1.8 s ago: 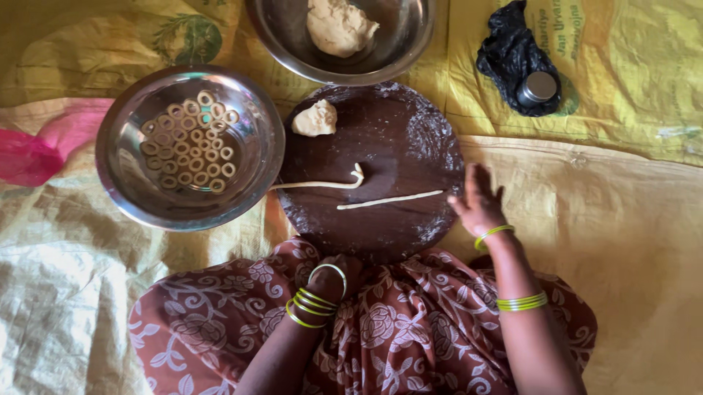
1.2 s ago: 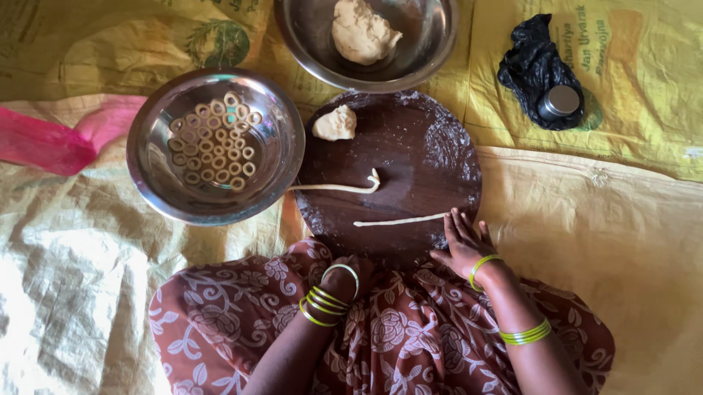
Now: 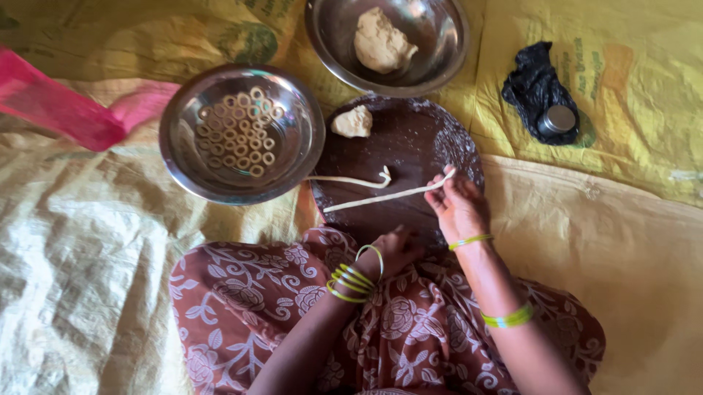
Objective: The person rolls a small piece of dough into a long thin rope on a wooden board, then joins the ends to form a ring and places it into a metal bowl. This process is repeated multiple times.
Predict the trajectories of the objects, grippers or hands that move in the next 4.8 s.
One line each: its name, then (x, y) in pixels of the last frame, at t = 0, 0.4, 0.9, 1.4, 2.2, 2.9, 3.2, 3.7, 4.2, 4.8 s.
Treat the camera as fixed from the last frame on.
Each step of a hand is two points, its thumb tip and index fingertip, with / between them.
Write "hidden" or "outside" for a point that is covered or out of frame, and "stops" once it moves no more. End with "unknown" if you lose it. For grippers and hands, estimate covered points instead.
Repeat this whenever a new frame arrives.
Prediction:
short thin dough rope: (391, 196) (387, 214) (389, 200) (388, 197) (380, 200) (375, 204) (375, 205) (387, 214) (402, 218) (397, 184)
left hand: (419, 248)/(412, 234) (407, 217)/(416, 221) (396, 199)/(399, 202) (397, 199)/(396, 193) (390, 208)/(388, 205) (394, 206)/(393, 199) (396, 209)/(395, 200) (390, 217)/(371, 179) (383, 209)/(374, 186) (385, 208)/(388, 207)
right hand: (448, 185)/(447, 177) (434, 210)/(433, 204) (434, 204)/(435, 194) (426, 197)/(428, 191) (408, 208)/(407, 201) (407, 211)/(406, 200) (406, 212)/(409, 197) (403, 221)/(398, 201) (424, 206)/(422, 195) (401, 211)/(400, 200)

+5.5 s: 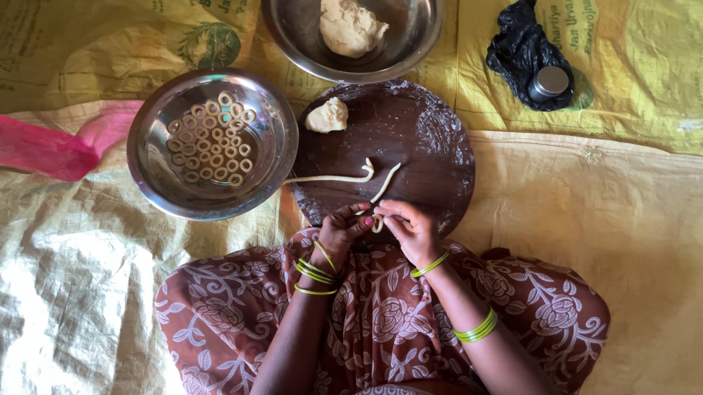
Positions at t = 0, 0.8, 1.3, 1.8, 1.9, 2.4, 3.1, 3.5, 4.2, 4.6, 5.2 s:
left hand: (369, 223)/(369, 207) (368, 218)/(370, 210) (370, 222)/(366, 206) (366, 222)/(369, 211) (366, 221)/(368, 209) (360, 221)/(362, 203) (363, 225)/(353, 196) (365, 226)/(351, 196) (366, 222)/(350, 195) (363, 216)/(354, 194) (365, 226)/(357, 199)
right hand: (385, 220)/(384, 205) (380, 225)/(379, 211) (382, 224)/(382, 212) (381, 224)/(378, 214) stops

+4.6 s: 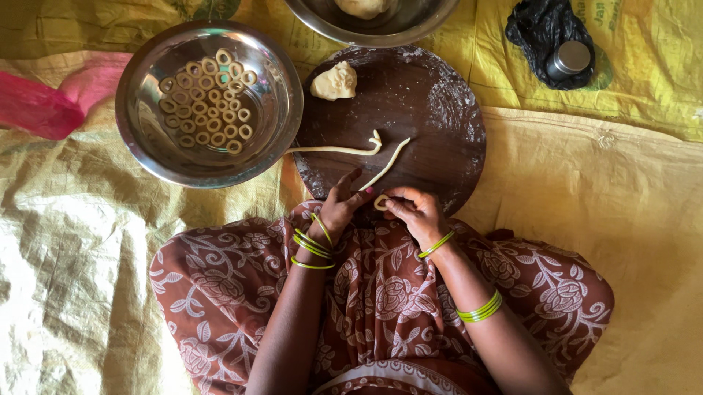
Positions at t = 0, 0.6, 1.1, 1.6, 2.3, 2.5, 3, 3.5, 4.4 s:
left hand: (371, 192)/(361, 169) (373, 203)/(364, 174) (368, 196)/(362, 174) (365, 199)/(361, 176) (373, 196)/(361, 175) (376, 198)/(363, 174) (374, 198)/(360, 171) (376, 202)/(358, 168) (378, 198)/(381, 193)

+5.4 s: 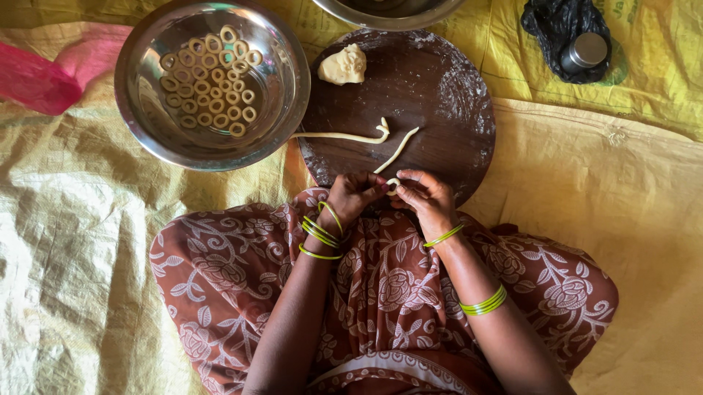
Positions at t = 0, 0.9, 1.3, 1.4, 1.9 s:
small dough ring: (392, 187) (380, 179) (366, 172) (352, 160) (383, 210)
left hand: (384, 188)/(386, 185) (370, 180)/(374, 168) (359, 168)/(361, 160) (345, 161)/(348, 153) (370, 217)/(368, 189)
right hand: (401, 188)/(400, 176) (404, 183)/(402, 175) (400, 221)/(407, 189) (403, 220)/(412, 191) (401, 218)/(402, 194)

